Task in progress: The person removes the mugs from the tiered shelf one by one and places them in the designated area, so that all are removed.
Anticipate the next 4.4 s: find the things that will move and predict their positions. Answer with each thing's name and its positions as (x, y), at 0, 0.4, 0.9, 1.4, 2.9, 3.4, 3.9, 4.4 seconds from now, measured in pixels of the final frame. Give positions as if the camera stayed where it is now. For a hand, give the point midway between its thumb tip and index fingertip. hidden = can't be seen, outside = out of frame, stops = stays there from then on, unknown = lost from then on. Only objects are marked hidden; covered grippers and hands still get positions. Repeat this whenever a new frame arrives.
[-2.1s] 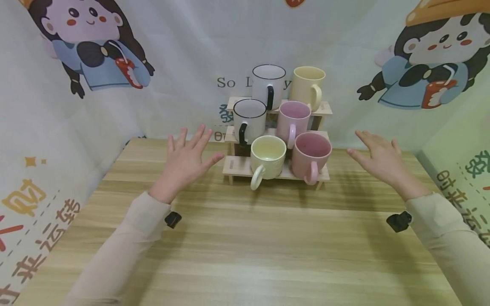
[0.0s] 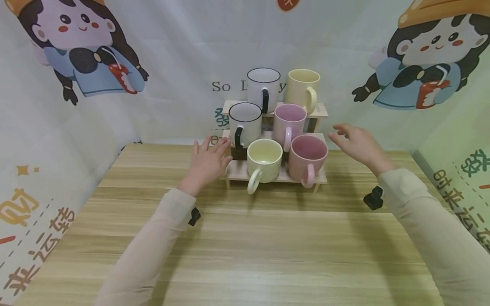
yellow mug: (302, 88) (302, 88) (302, 88) (302, 88) (301, 88) (306, 89) (320, 88) (338, 91)
right hand: (319, 131) (317, 125) (315, 122) (310, 112) (300, 102) (308, 99) (322, 96) (339, 99)

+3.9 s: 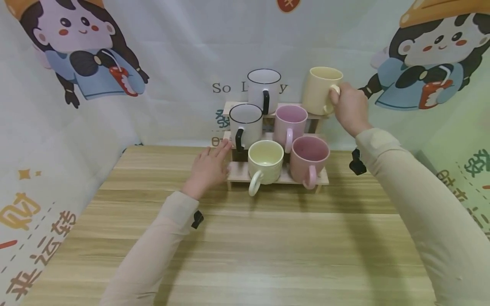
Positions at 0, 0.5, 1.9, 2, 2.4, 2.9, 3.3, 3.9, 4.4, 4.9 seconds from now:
yellow mug: (322, 89) (339, 92) (344, 128) (344, 130) (339, 140) (336, 146) (335, 147) stops
right hand: (324, 97) (341, 100) (343, 134) (342, 137) (338, 143) (334, 147) (332, 149) (329, 154) (333, 151) (335, 148)

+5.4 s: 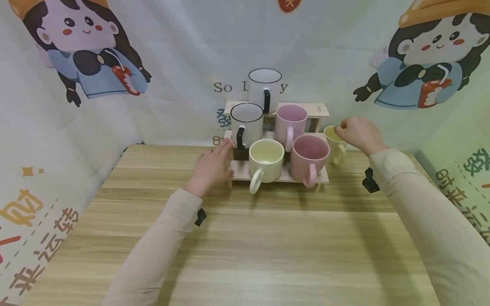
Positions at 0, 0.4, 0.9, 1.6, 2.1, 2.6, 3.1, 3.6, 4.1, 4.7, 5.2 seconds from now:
white mug with black rim and handle: (265, 89) (265, 89) (265, 89) (265, 89) (265, 89) (265, 89) (262, 89) (264, 88) (272, 76) (291, 71) (311, 70)
right hand: (329, 134) (320, 124) (307, 116) (286, 106) (273, 98) (257, 100) (259, 103) (264, 96) (273, 84) (292, 78) (310, 81)

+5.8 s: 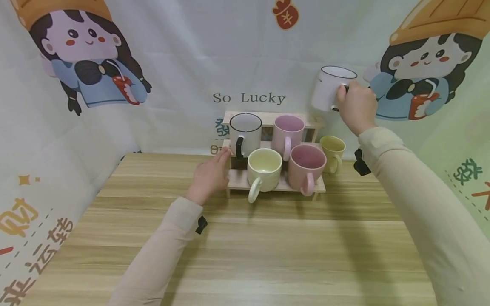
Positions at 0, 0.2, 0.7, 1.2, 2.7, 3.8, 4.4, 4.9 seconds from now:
white mug with black rim and handle: (332, 88) (339, 91) (359, 102) (366, 119) (361, 153) (356, 153) stops
right hand: (332, 98) (339, 101) (357, 112) (363, 125) (356, 159) (354, 158) (342, 153) (328, 153)

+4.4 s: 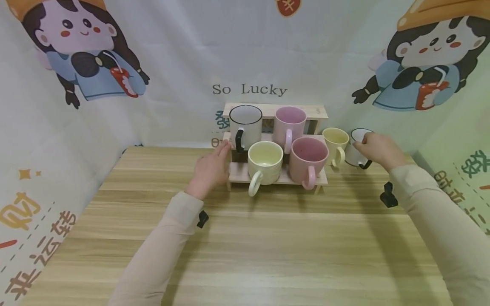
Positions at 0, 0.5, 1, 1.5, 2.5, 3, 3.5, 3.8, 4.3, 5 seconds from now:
light pink mug: (289, 127) (289, 127) (289, 127) (289, 127) (288, 125) (287, 125) (289, 114) (294, 110) (313, 105) (342, 113)
right hand: (345, 146) (330, 146) (315, 141) (299, 135) (278, 140) (279, 136) (285, 126) (290, 124) (307, 121) (336, 128)

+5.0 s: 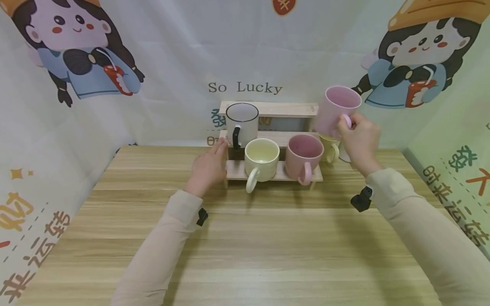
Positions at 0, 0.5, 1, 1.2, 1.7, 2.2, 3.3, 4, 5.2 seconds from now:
light pink mug: (336, 111) (349, 127) (358, 142) (358, 146) (353, 155) (346, 158) (340, 158) stops
right hand: (330, 125) (341, 137) (349, 152) (350, 157) (347, 163) (341, 165) (330, 168) (335, 159) (294, 139)

